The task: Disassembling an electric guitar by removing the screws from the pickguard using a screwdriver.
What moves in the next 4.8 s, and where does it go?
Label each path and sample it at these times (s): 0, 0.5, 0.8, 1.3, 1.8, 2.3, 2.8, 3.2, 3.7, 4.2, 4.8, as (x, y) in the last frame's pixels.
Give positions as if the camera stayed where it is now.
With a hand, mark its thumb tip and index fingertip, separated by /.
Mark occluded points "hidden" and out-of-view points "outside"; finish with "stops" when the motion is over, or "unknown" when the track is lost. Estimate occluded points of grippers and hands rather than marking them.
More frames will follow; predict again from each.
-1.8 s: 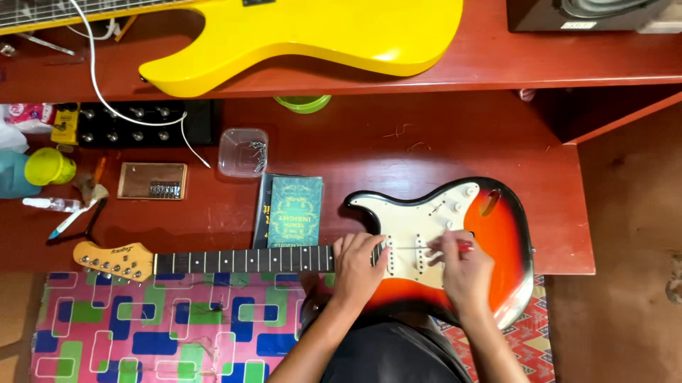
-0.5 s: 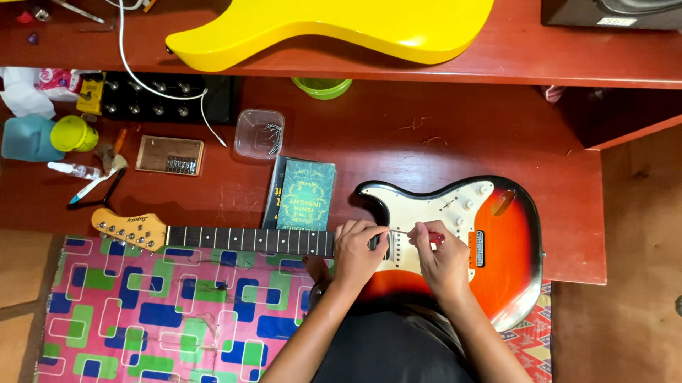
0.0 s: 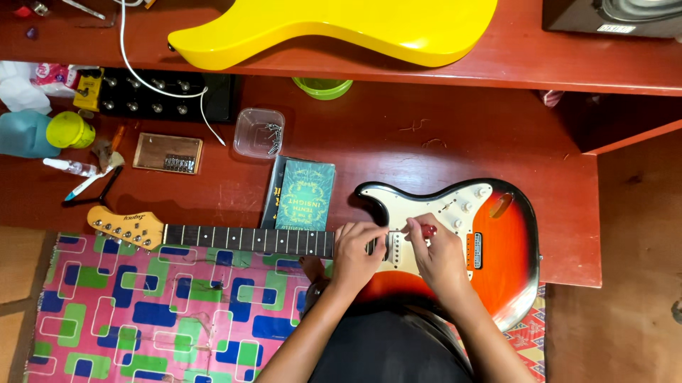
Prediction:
red-handled screwdriver: (418, 231) (418, 224) (408, 219) (398, 224) (401, 225) (407, 219) (412, 228) (407, 224) (406, 232) (413, 234) (407, 222)
left hand: (380, 237)/(389, 227) (418, 227)/(422, 222) (412, 227)/(415, 214) (413, 228)/(414, 217) (419, 224)/(406, 214) (422, 223)/(422, 214) (423, 230)/(410, 225) (417, 232)/(421, 219) (426, 239)/(419, 226) (429, 244)/(422, 228) (380, 226)/(385, 222)
right hand: (412, 219)/(407, 231) (406, 232)/(411, 210) (403, 223)/(409, 216) (400, 228)/(400, 219) (397, 231)/(400, 220) (404, 227)/(406, 209) (403, 234)/(408, 209) (403, 227)/(407, 221) (401, 235)/(406, 227) (404, 234)/(407, 224) (408, 226)/(420, 201)

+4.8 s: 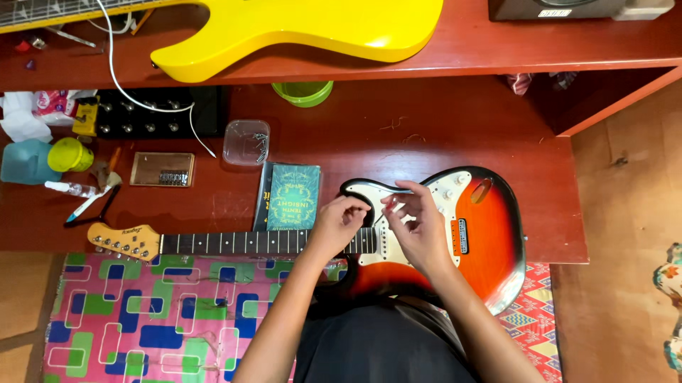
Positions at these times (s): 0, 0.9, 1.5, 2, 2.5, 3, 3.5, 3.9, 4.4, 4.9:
red-handled screwdriver: (386, 209) (388, 205) (389, 209) (331, 210) (315, 215) (431, 265) (472, 274) (473, 276) (471, 271) (469, 271)
small pickguard screw: hidden hidden (372, 227) (244, 158) (247, 155) hidden hidden hidden hidden hidden
left hand: (364, 218)/(369, 213) (374, 226)/(376, 224) (372, 231)/(370, 230) (247, 160)/(246, 160) (246, 156)/(248, 155) (359, 245)/(362, 241) (428, 275)/(429, 270) (429, 275)/(433, 270) (472, 274)/(483, 262) (487, 262)/(468, 269)
right hand: (387, 213)/(396, 188) (387, 200)/(390, 186) (389, 204)/(385, 194) (339, 203)/(337, 196) (326, 210)/(325, 204) (446, 258)/(434, 261) (484, 266)/(466, 274) (470, 273)/(471, 274) (455, 272)/(455, 273) (444, 277)/(446, 271)

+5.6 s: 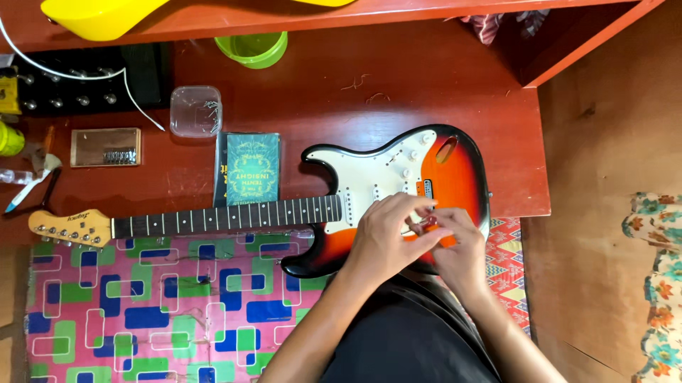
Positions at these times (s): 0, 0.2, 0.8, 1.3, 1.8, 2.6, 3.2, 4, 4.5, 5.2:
red-handled screwdriver: (424, 223) (413, 230) (424, 236) (417, 228) (438, 245) (426, 234) (432, 238) (432, 226) (478, 230) (280, 205)
small pickguard screw: hidden hidden hidden hidden hidden hidden (404, 235) (403, 233) (398, 221) hidden
left hand: (440, 230)/(430, 216) (426, 234)/(416, 229) (441, 241)/(436, 231) (427, 236)/(429, 222) (451, 251)/(452, 235) (437, 238)/(437, 223) (401, 235)/(401, 235) (401, 233)/(398, 234) (397, 225)/(393, 226) (197, 134)/(193, 138)
right hand: (427, 235)/(425, 215) (417, 241)/(425, 218) (420, 235)/(425, 230) (413, 234)/(416, 223) (434, 244)/(439, 228) (431, 237)/(432, 221) (437, 243)/(450, 218) (428, 228)/(426, 218) (486, 181)/(476, 192) (270, 206)/(269, 205)

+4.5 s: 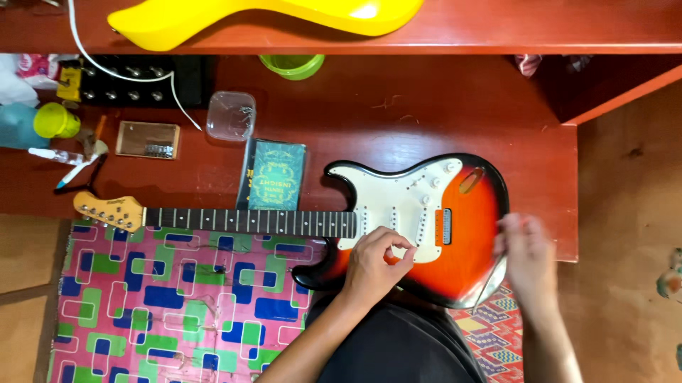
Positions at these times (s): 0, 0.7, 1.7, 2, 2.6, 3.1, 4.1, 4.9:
red-handled screwdriver: (494, 268) (299, 215) (363, 221) (383, 204) (386, 170) (378, 157) stops
left hand: (411, 251)/(406, 252) (231, 136)/(227, 139) (297, 205)/(300, 201) (351, 204)/(353, 196) (360, 175)/(361, 173) (367, 159)/(372, 145) (384, 162)/(389, 151) (381, 160)/(382, 148)
right hand: (510, 219)/(498, 228) (289, 215)/(288, 213) (363, 212)/(361, 217) (394, 199)/(393, 203) (384, 165)/(386, 168) (374, 162)/(377, 144) (376, 170)/(383, 160) (382, 166)/(380, 150)

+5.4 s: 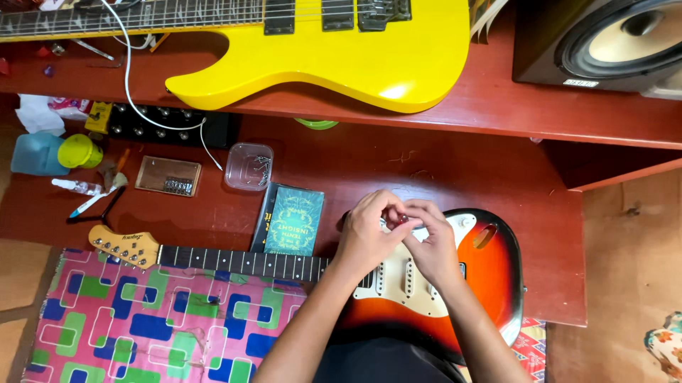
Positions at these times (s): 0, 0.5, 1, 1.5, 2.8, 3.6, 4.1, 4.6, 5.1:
red-handled screwdriver: (397, 218) (400, 222) (399, 222) (394, 223) (411, 234) (399, 227) (405, 220) (398, 213) (396, 210)
left hand: (412, 224)/(406, 210) (411, 229)/(412, 213) (404, 225)/(404, 217) (405, 232)/(398, 219) (418, 240)/(408, 232) (408, 233)/(403, 223) (379, 221)/(385, 212) (380, 227)/(382, 226) (381, 228)/(382, 226)
right hand: (392, 226)/(394, 216) (398, 231)/(401, 211) (391, 230)/(409, 207) (385, 232)/(394, 216) (398, 236)/(399, 221) (395, 234)/(397, 216) (401, 225)/(397, 213) (401, 214)/(409, 188) (396, 205)/(396, 191)

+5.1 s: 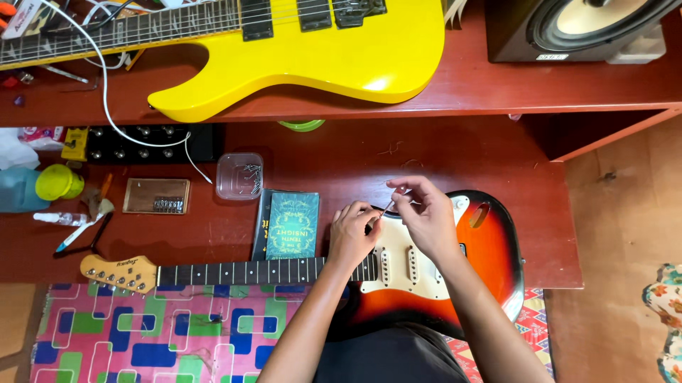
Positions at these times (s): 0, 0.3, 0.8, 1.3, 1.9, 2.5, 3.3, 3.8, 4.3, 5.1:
red-handled screwdriver: (393, 200) (392, 195) (396, 195) (394, 197) (467, 185) (361, 253) (435, 254) (454, 282) (445, 301) (438, 296)
small pickguard screw: hidden hidden (382, 214) (382, 214) (345, 208) (240, 182) hidden hidden hidden hidden
left hand: (379, 221)/(380, 219) (377, 221)/(380, 217) (380, 220)/(379, 217) (382, 218)/(379, 217) (342, 212)/(341, 209) (239, 184)/(238, 183) (382, 244)/(383, 242) (393, 276)/(398, 271) (408, 293)/(411, 292) (435, 301)/(448, 297)
right hand: (393, 195)/(391, 181) (396, 192)/(393, 171) (398, 189)/(394, 175) (394, 192)/(391, 182) (477, 161)/(467, 156) (385, 238)/(378, 235) (452, 251)/(447, 250) (460, 272)/(457, 272) (445, 303)/(447, 292) (435, 293)/(436, 289)

